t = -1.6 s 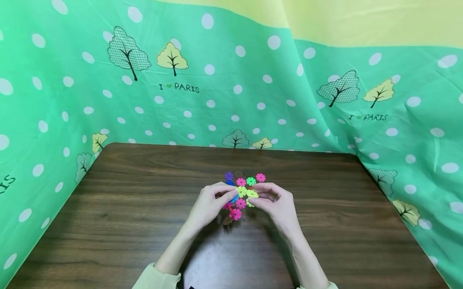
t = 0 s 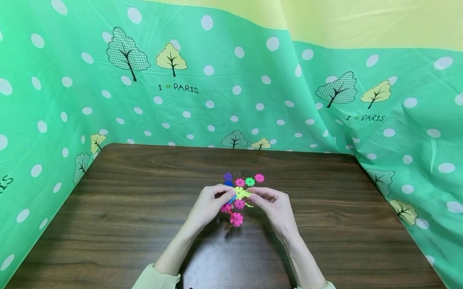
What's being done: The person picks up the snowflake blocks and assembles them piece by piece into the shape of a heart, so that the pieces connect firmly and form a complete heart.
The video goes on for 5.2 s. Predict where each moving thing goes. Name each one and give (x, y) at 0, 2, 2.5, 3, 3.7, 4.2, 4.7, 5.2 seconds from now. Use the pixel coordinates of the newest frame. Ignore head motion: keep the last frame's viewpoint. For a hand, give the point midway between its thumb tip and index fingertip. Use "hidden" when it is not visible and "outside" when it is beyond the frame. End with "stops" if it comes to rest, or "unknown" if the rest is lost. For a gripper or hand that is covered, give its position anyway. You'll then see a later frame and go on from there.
multicolored snowflake block chain: (233, 206) (228, 197) (228, 198) (228, 198) (228, 199) stops
yellow snowflake block: (245, 194) (238, 180) (238, 181) (238, 181) (242, 185) (244, 187) stops
pink snowflake block: hidden (260, 196) (260, 196) (260, 194) (259, 189) (255, 188) stops
left hand: (248, 194) (237, 184) (237, 184) (238, 184) (240, 187) (242, 188) stops
right hand: (259, 193) (268, 195) (268, 197) unknown

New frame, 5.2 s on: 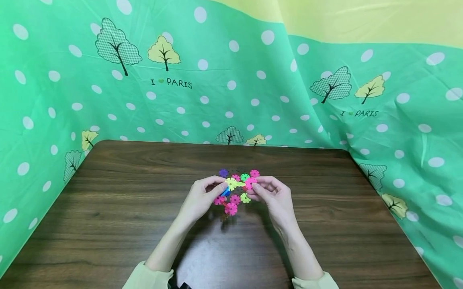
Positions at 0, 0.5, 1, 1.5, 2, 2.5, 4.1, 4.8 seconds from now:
multicolored snowflake block chain: (226, 198) (229, 195) (229, 194) (229, 196) (230, 203) (224, 202) (217, 196) (218, 199)
yellow snowflake block: (240, 185) (241, 185) (240, 187) (240, 186) (238, 188) (225, 185) (218, 178) hidden
pink snowflake block: (250, 184) (252, 184) (251, 186) (250, 184) (246, 185) (236, 181) (226, 175) (229, 176)
left hand: (239, 186) (240, 186) (241, 186) (242, 188) (249, 188) (243, 184) (234, 177) (235, 178)

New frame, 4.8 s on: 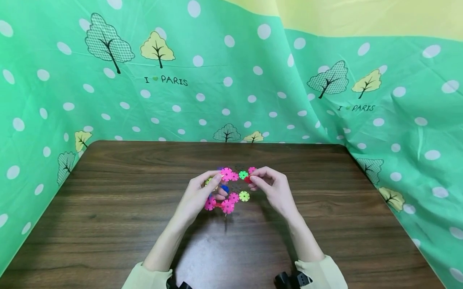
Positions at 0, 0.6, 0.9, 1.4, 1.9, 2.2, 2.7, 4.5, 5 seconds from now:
multicolored snowflake block chain: (216, 197) (219, 201) (219, 202) (220, 204) (223, 206) (223, 208) (224, 211) (211, 205) (211, 206)
yellow snowflake block: hidden hidden hidden hidden hidden hidden (228, 199) (207, 189) (209, 191)
pink snowflake block: (226, 174) (233, 180) (234, 182) (235, 185) (236, 187) (237, 187) (235, 192) (210, 181) (213, 182)
red snowflake block: (248, 179) (247, 181) (246, 181) (245, 184) (244, 186) (246, 185) (241, 187) (210, 171) (215, 173)
left hand: (233, 176) (241, 182) (242, 182) (243, 184) (244, 186) (246, 186) (245, 192) (217, 181) (221, 182)
right hand: (260, 179) (259, 182) (258, 182) (257, 185) (256, 187) (257, 186) (253, 187) (265, 170) unknown

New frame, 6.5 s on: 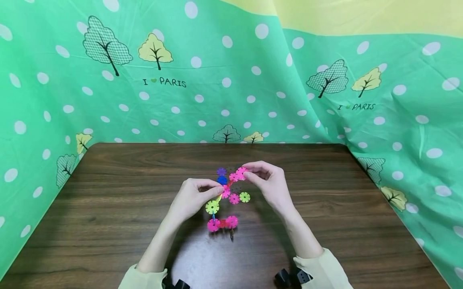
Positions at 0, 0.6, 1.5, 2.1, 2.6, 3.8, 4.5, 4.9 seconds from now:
multicolored snowflake block chain: (216, 211) (213, 209) (217, 208) (210, 211) (208, 210) (207, 217) stops
yellow snowflake block: (218, 199) (217, 197) (218, 198) (210, 203) (208, 202) (208, 209) stops
pink snowflake block: (225, 191) (224, 190) (223, 189) (213, 194) (211, 192) (210, 199) stops
red snowflake block: (231, 183) (229, 183) (226, 181) (218, 186) (214, 183) (215, 191) stops
pink snowflake block: (241, 173) (235, 176) (231, 173) (221, 177) (216, 174) (218, 181) (221, 182) (223, 183)
left hand: (234, 191) (233, 189) (232, 182) (229, 180) (224, 178) (225, 185) (229, 184) (229, 185)
right hand: (253, 171) (247, 175) (243, 169) (234, 174) (243, 179) (248, 185) (245, 168) (241, 169)

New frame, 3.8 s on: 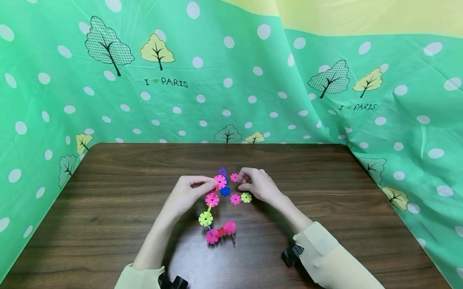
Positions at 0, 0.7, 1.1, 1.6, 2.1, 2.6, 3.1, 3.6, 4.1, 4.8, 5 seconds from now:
multicolored snowflake block chain: (208, 217) (209, 217) (209, 217) (208, 217) (209, 215) (209, 215) (207, 215) (207, 215) (207, 211) stops
pink snowflake block: (212, 199) (214, 199) (215, 200) (215, 199) (214, 198) (213, 197) (213, 197) (213, 196) (210, 194) stops
red snowflake block: (216, 191) (219, 191) (219, 192) (219, 191) (218, 190) (218, 189) (218, 189) (218, 189) (214, 185) stops
pink snowflake block: (220, 181) (222, 182) (224, 183) (224, 182) (223, 181) (221, 180) (222, 180) (222, 180) (217, 175) stops
brown snowflake block: (237, 171) (235, 170) (231, 173) (229, 173) (225, 172) (223, 170) (224, 171) (225, 171) (220, 166) stops
left hand: (227, 185) (231, 184) (231, 185) (231, 185) (230, 183) (229, 182) (230, 182) (231, 181) (225, 177) stops
right hand: (249, 185) (246, 168) (242, 169) (240, 173) (235, 173) (234, 170) (235, 171) (235, 170) (245, 177) (253, 198) (254, 199)

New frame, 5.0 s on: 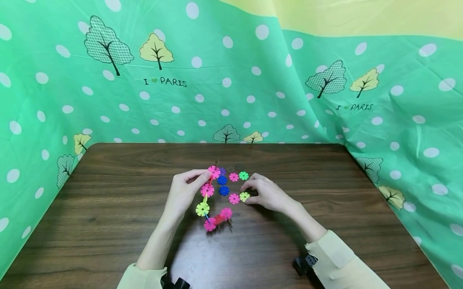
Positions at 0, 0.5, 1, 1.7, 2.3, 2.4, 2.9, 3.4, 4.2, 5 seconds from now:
multicolored snowflake block chain: (205, 207) (206, 208) (205, 208) (210, 208) (214, 203) (214, 203) (215, 201) (213, 197) (214, 184) (223, 182)
yellow snowflake block: (205, 201) (208, 201) (208, 203) hidden hidden hidden hidden (212, 197) (211, 183) (221, 182)
pink snowflake block: (208, 190) (210, 192) (213, 196) (218, 199) (217, 198) (217, 197) (217, 196) (216, 189) (210, 176) (218, 177)
red snowflake block: (211, 181) (214, 183) (219, 189) (223, 193) (223, 191) (223, 192) (222, 190) (219, 181) (208, 169) (217, 171)
pink snowflake block: (214, 172) (218, 175) (225, 182) (230, 187) (229, 185) (230, 185) (228, 184) (222, 173) (206, 161) (216, 166)
brown snowflake block: (217, 163) (222, 166) (233, 175) (239, 180) (238, 180) (238, 180) (237, 179) (227, 165) (204, 152) (214, 159)
yellow snowflake block: (245, 197) (248, 191) (252, 175) (248, 173) (246, 175) (246, 175) (245, 175) (232, 157) (202, 142) (213, 150)
left hand: (221, 174) (225, 176) (233, 182) (238, 186) (237, 185) (238, 185) (237, 182) (230, 174) (214, 164) (223, 169)
right hand: (252, 198) (258, 190) (263, 175) (261, 173) (259, 177) (259, 178) (258, 177) (264, 170) (254, 186) (256, 185)

